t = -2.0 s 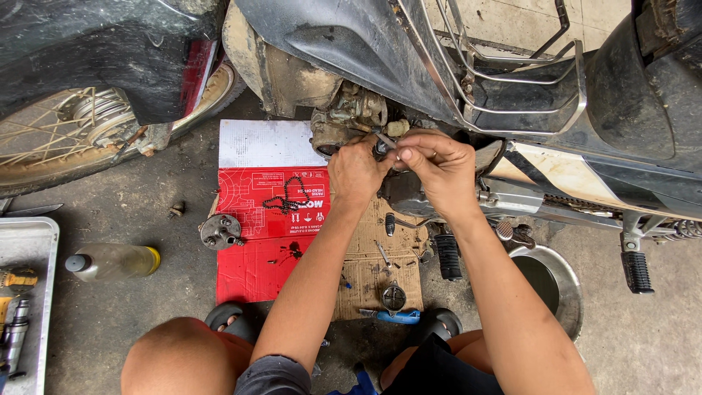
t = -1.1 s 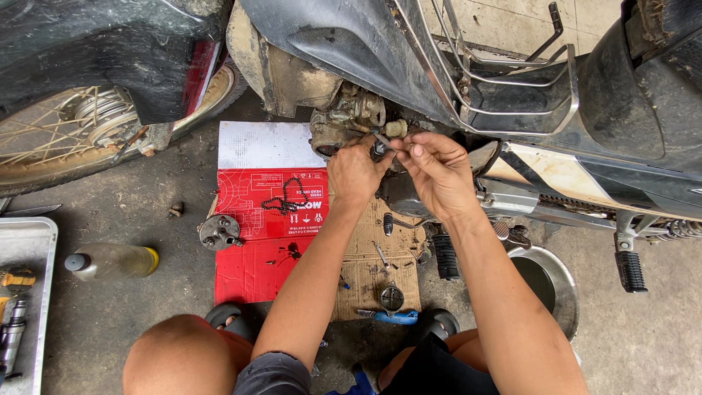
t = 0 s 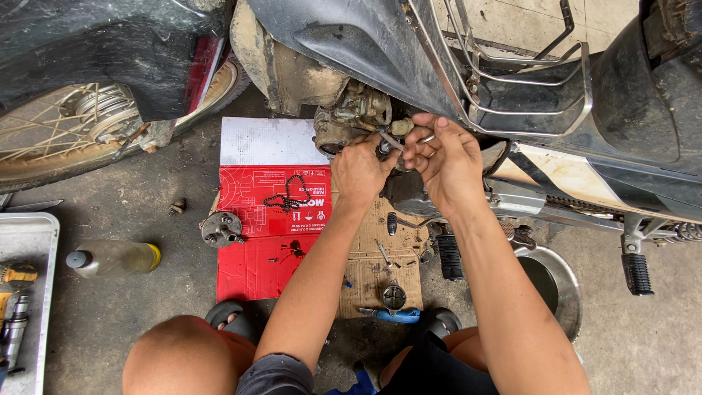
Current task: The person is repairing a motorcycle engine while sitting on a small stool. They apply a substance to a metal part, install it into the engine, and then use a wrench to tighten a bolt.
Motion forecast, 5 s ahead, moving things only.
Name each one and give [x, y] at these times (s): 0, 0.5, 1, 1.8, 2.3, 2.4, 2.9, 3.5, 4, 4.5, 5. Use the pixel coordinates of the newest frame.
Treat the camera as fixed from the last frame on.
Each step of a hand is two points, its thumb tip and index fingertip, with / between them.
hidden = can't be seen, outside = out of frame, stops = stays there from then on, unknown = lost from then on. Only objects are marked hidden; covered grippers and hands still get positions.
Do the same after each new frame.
small steel T-handle socket wrench: [422, 142] [394, 147] [417, 149] [393, 154] [410, 139] [401, 141] [416, 145] [440, 141] [425, 180] [395, 211] [402, 207]
right hand: [439, 124]/[416, 124] [396, 143]/[393, 136] [426, 152]/[417, 126] [406, 151]/[401, 143] [428, 126]/[406, 119] [412, 143]/[398, 123] [434, 122]/[410, 121] [430, 128]/[411, 129] [438, 156]/[406, 160] [394, 174]/[401, 161] [387, 170]/[394, 168]

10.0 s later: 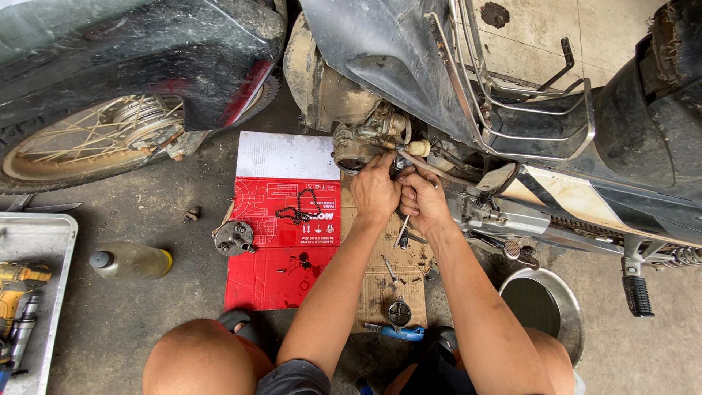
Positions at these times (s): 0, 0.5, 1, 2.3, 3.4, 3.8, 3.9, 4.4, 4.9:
small steel T-handle socket wrench: [407, 218] [380, 213] [400, 230] [404, 233] [410, 224] [410, 224] [410, 223] [411, 223] [408, 233]
left hand: [398, 184]/[396, 159] [366, 177]/[371, 172] [392, 185]/[389, 172] [396, 188]/[396, 171] [395, 183]/[399, 163] [398, 181]/[399, 165] stops
right hand: [399, 184]/[404, 183] [377, 175]/[390, 180] [394, 166]/[400, 178] [398, 177]/[401, 181] [396, 185]/[404, 185] [396, 185]/[400, 180] [396, 185]/[399, 179] [395, 186]/[400, 180] [407, 189]/[413, 177]

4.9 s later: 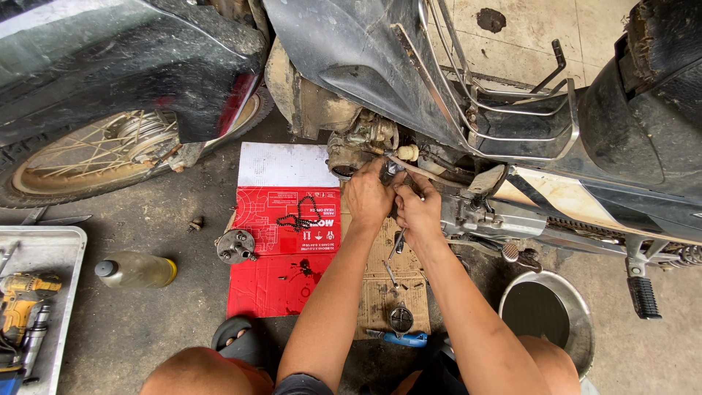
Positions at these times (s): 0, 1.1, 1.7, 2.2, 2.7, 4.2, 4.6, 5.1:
small steel T-handle socket wrench: [400, 235] [425, 164] [413, 170] [416, 163] [420, 168] [404, 170] [397, 158] [366, 189]
left hand: [393, 184]/[387, 169] [402, 180]/[384, 166] [402, 180]/[387, 167] [402, 180]/[385, 167] [402, 180]/[386, 169] [398, 180]/[385, 169] [391, 182]/[382, 170] [357, 233]/[351, 216]
right hand: [397, 191]/[404, 179] [434, 165]/[427, 163] [413, 172]/[409, 167] [425, 143]/[409, 151] [426, 177]/[422, 159] [414, 148]/[399, 148] [413, 155]/[399, 147] [391, 180]/[386, 168]

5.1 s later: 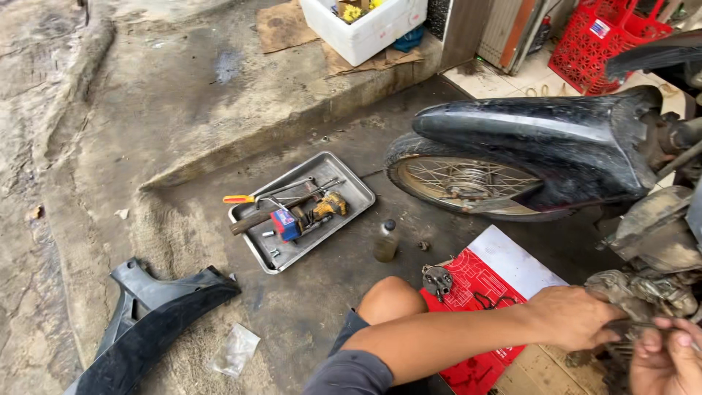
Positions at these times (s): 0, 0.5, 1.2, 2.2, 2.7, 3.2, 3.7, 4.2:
small steel T-handle socket wrench: [649, 326] [530, 312] [527, 296] [281, 206] [252, 208] [317, 222] [516, 265] [591, 342]
long screwdriver with yellow and red handle: [254, 199] [254, 199] [254, 199] [254, 199] [251, 202] [259, 159] [557, 273] [603, 336]
left hand: [620, 344]/[615, 332] [513, 309]/[516, 316] [531, 309]/[531, 303] [297, 195]/[300, 202] [239, 191]/[249, 188] [247, 159]/[251, 157] [578, 292]/[568, 281] [629, 365]/[616, 354]
right hand: [681, 343]/[683, 330] [523, 366]/[531, 354] [450, 358]/[460, 363] [447, 386]/[447, 381] unknown

